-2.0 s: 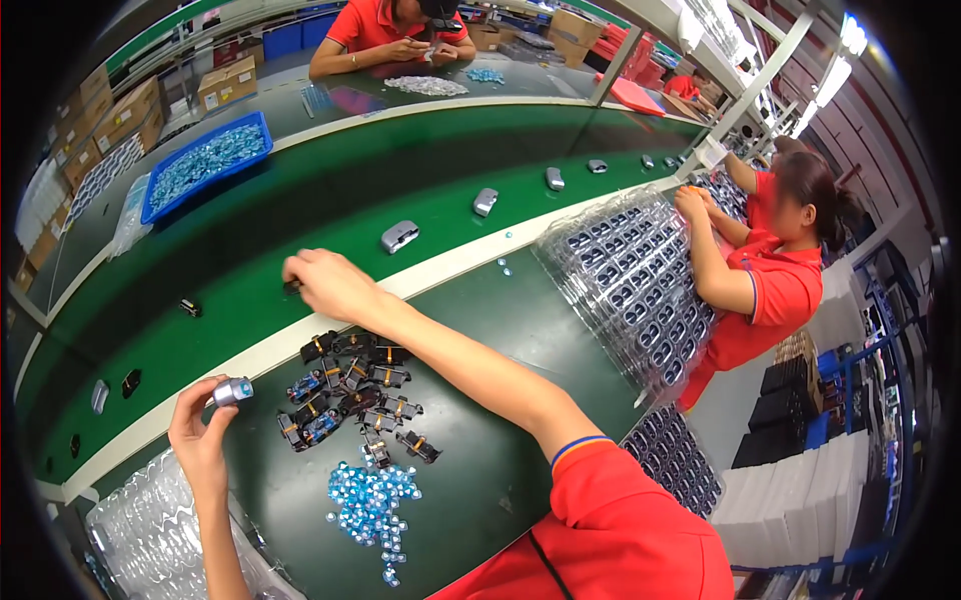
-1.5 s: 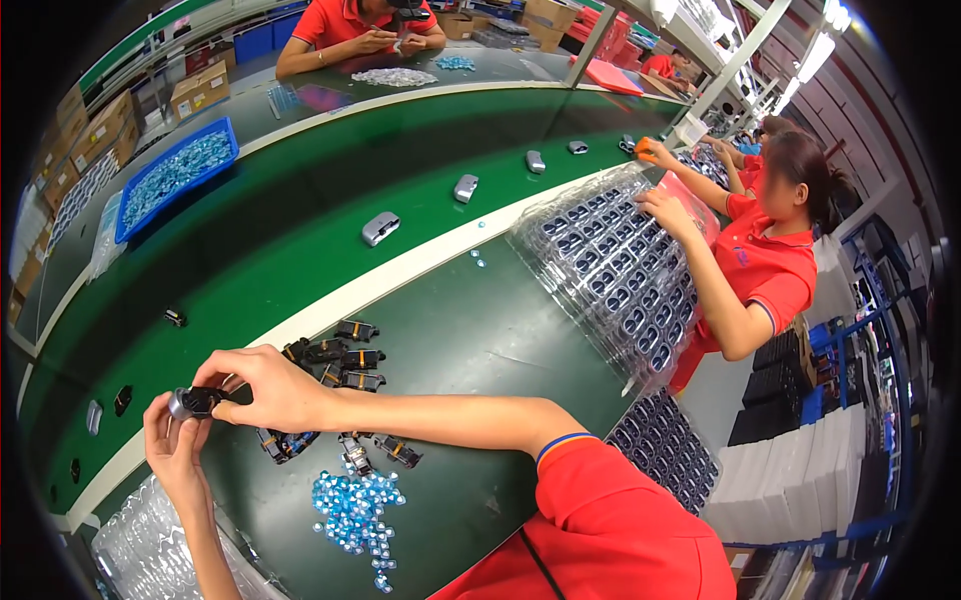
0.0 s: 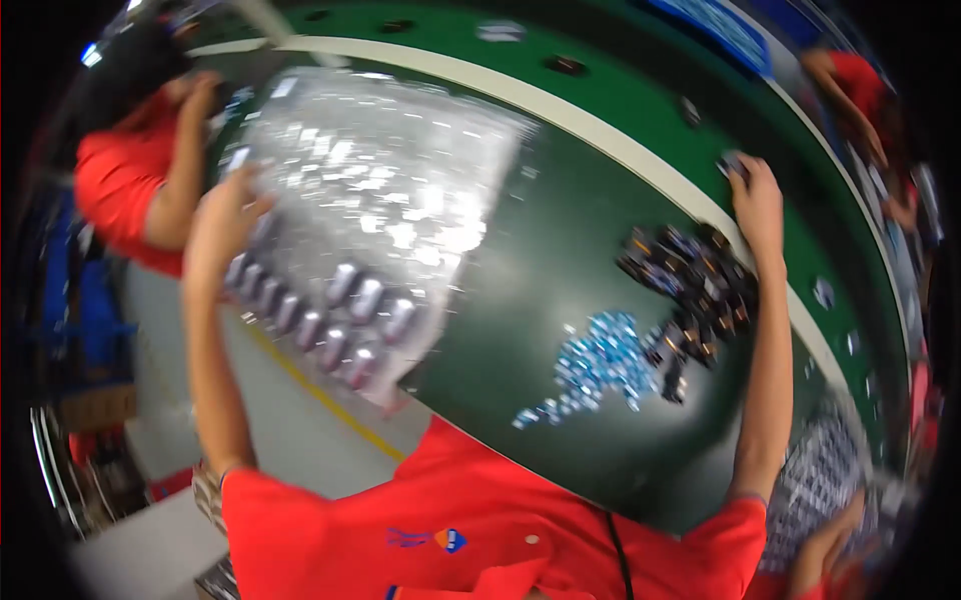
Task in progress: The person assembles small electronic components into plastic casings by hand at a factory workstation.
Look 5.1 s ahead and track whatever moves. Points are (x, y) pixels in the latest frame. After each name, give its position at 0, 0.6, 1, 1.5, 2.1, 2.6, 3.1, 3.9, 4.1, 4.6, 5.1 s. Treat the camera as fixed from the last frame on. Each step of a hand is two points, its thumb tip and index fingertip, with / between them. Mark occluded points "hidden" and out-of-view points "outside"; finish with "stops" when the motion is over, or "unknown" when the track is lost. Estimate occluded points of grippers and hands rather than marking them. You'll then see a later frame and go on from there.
silver plastic casing: (731, 165) (862, 313) stops
silver plastic casing: hidden (337, 131) (658, 168) (658, 198) (672, 206) (646, 160) (646, 160) (649, 154) (650, 158) (702, 190) (768, 222)
silver plastic casing: (500, 30) (500, 30) (500, 30) (500, 30) (500, 30) (500, 30) (500, 30) (500, 30) (500, 30) (500, 30) (642, 100)
black electronic module: (689, 111) (689, 111) (689, 111) (689, 111) (689, 111) (720, 154) (738, 186) (658, 165) (654, 166) (678, 195) hidden
left hand: (264, 202)/(259, 174) (309, 154)/(314, 108) (631, 169)/(649, 138) (639, 186)/(646, 170) (651, 218)/(679, 185) (621, 185)/(642, 155) (627, 183)/(649, 162) (628, 176)/(637, 151) (630, 182)/(639, 159) (650, 227)/(673, 192) (642, 96)/(638, 83)
right hand: (734, 172)/(738, 155) (572, 334)/(569, 320) (664, 185)/(662, 178) (669, 183)/(675, 171) (673, 185)/(675, 174) (730, 141)/(745, 145) (734, 201)/(744, 194) (654, 196)/(669, 169) (648, 195)/(659, 163) (672, 205)/(636, 185) (755, 190)/(771, 192)

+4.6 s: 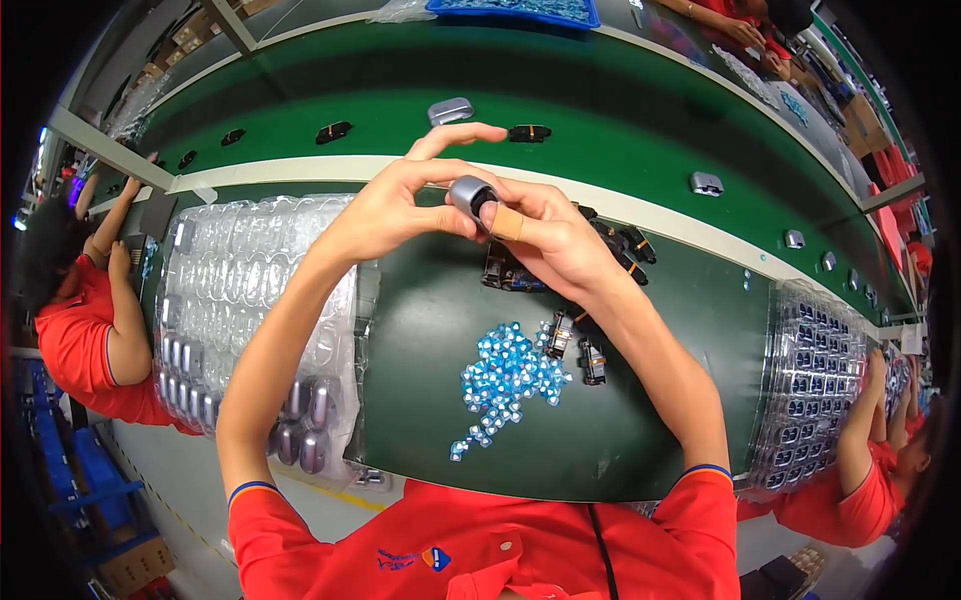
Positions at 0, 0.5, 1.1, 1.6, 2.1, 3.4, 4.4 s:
silver plastic casing: (470, 196) (599, 202) (743, 228) stops
silver plastic casing: (449, 111) (471, 116) (459, 132) (467, 137) (476, 148) (636, 208) (636, 208)
silver plastic casing: hidden hidden hidden hidden hidden (312, 296) (453, 202)
black electronic module: (529, 133) (529, 133) (487, 122) (475, 127) (470, 159) hidden hidden
left hand: (477, 243)/(494, 198) (473, 112)/(468, 100) (463, 135)/(468, 109) (472, 150)/(474, 117) (474, 153)/(485, 102) (314, 302)/(303, 262) (446, 217)/(453, 186)
right hand: (482, 215)/(452, 212) (612, 143)/(631, 136) (507, 145)/(510, 116) (492, 159)/(503, 136) (505, 143)/(467, 145) (528, 329)/(534, 322) (484, 198)/(481, 188)

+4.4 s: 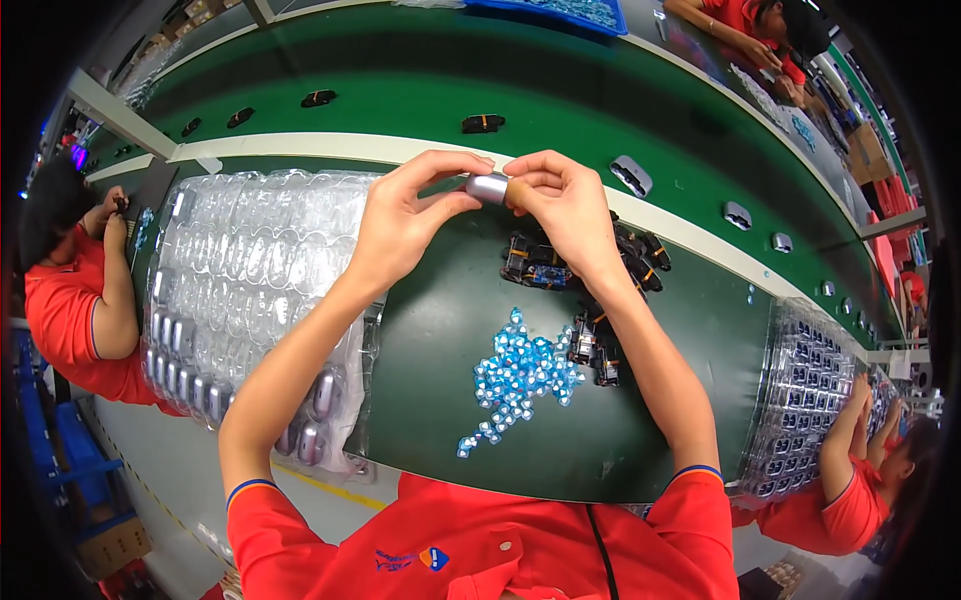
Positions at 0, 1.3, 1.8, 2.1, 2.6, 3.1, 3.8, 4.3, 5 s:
silver plastic casing: (486, 187) (422, 140) (440, 150) (449, 151) (442, 183) (554, 131) (691, 174) stops
silver plastic casing: hidden hidden hidden hidden hidden hidden (142, 240) (449, 176) (444, 165)
black electronic module: (482, 123) (466, 117) (474, 148) (479, 146) (485, 174) hidden hidden hidden hidden
left hand: (474, 203)/(484, 172) (426, 154)/(420, 125) (441, 158)/(437, 129) (447, 159)/(446, 129) (449, 180)/(458, 140) (163, 274)/(155, 258) (140, 245)/(136, 225) (439, 175)/(451, 140) (433, 181)/(436, 142)
right hand: (511, 187)/(507, 177) (468, 128)/(473, 101) (486, 168)/(491, 137) (489, 170)/(494, 139) (476, 172)/(448, 168) (558, 143)/(555, 119) (532, 318)/(526, 306) (527, 241)/(513, 239) (480, 173)/(471, 167)

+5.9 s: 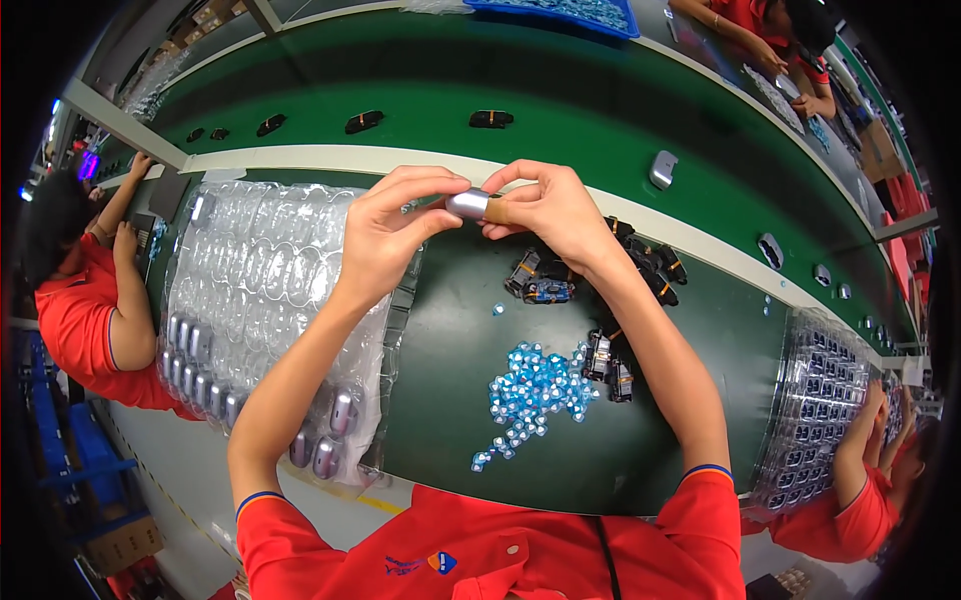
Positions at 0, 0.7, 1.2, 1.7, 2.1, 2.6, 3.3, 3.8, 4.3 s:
silver plastic casing: (468, 204) (470, 216) (439, 176) (439, 165) (443, 165) (451, 170) (544, 128) (633, 177) (633, 177)
silver plastic casing: hidden hidden hidden hidden hidden hidden hidden (198, 332) (411, 177)
black electronic module: (491, 118) (491, 118) (524, 126) (503, 135) (459, 167) (453, 171) hidden hidden hidden
small blue button: (497, 309) (497, 309) (497, 309) (497, 309) (497, 309) (497, 309) (497, 309) (497, 309) (495, 266)
left hand: (454, 219)/(464, 186) (455, 228)/(465, 196) (430, 199)/(430, 160) (424, 175)/(423, 143) (423, 172)/(423, 139) (430, 175)/(435, 139) (260, 261)/(260, 218) (198, 345)/(187, 321) (407, 177)/(416, 152)
right hand: (484, 207)/(484, 195) (476, 215)/(475, 207) (534, 142)/(557, 142) (521, 136)/(522, 123) (487, 188)/(484, 155) (474, 198)/(473, 161) (533, 141)/(532, 120) (545, 212)/(533, 182) (507, 274)/(503, 262)

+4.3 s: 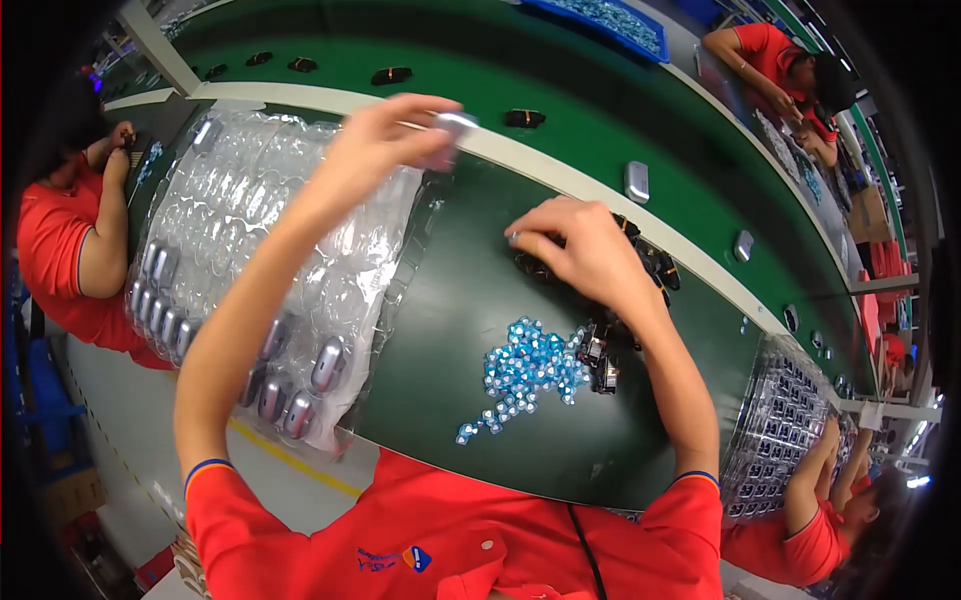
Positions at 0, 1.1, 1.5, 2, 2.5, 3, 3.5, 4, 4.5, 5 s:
silver plastic casing: (447, 135) (566, 171) (586, 157) (600, 143) (599, 183) (607, 186) (580, 163) (563, 164) (523, 141) (559, 151)
black electronic module: (524, 118) (524, 118) (524, 118) (524, 118) (524, 118) (524, 118) (524, 118) (563, 140) (468, 152) (445, 140)
small blue button: (514, 237) hidden hidden (551, 163) (542, 164) (533, 165) (524, 166) (512, 166) hidden hidden
left hand: (446, 133)/(455, 113) (489, 159)/(490, 155) (504, 154)/(504, 124) (521, 164)/(526, 127) (497, 160)/(498, 146) (503, 188)/(508, 152) (494, 187)/(513, 156) (480, 175)/(496, 147) (464, 151)/(464, 126) (459, 150)/(457, 132)
right hand: (521, 248)/(518, 236) (535, 169)/(531, 167) (539, 156)/(535, 152) (551, 164)/(545, 162) (539, 158)/(548, 148) (541, 162)/(544, 157) (548, 163)/(537, 168) (589, 159)/(604, 148) (535, 178)/(546, 152) (529, 174)/(536, 150)

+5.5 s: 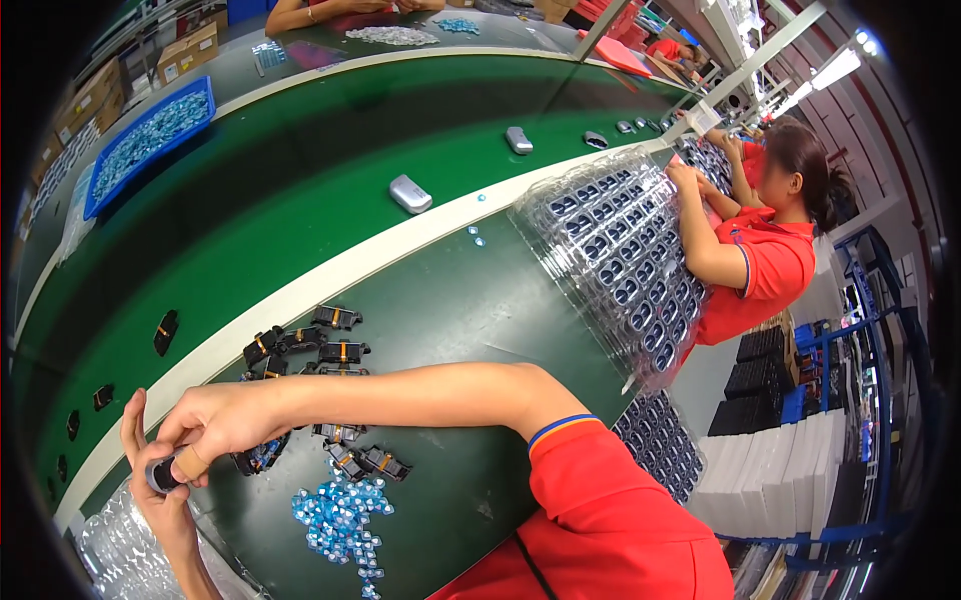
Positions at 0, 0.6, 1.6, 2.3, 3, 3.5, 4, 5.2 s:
silver plastic casing: (162, 475) (209, 266) (219, 378) stops
silver plastic casing: hidden hidden hidden outside outside outside hidden (192, 443)
black electronic module: (165, 331) (165, 331) (143, 338) (167, 390) (212, 459) (212, 459) (212, 459) hidden
left hand: (181, 485)/(170, 445) (135, 435)/(125, 386) (161, 343)/(154, 326) (221, 477)/(198, 440) unknown
right hand: (181, 483)/(176, 488) (225, 272)/(213, 255) (259, 322)/(237, 307) (299, 416)/(281, 411) (352, 471)/(338, 463) (358, 457)/(345, 460) (276, 424)/(272, 420) (193, 417)/(185, 410)

